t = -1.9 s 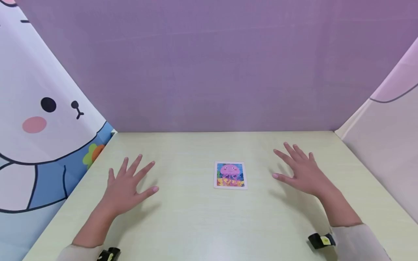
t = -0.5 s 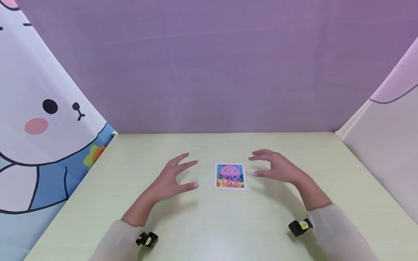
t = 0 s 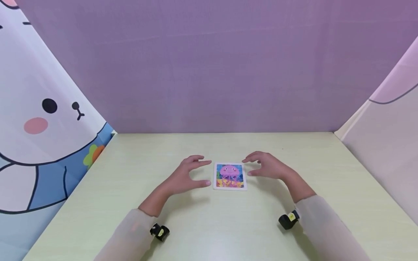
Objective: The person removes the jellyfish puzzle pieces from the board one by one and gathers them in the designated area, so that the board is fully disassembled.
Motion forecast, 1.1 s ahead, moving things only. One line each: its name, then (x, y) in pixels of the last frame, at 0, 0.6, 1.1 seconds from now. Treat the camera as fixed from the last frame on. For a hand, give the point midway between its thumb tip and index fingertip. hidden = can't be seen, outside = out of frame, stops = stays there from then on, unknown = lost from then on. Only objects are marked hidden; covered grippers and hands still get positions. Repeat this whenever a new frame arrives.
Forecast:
left hand: (209, 173) (220, 177) (223, 179)

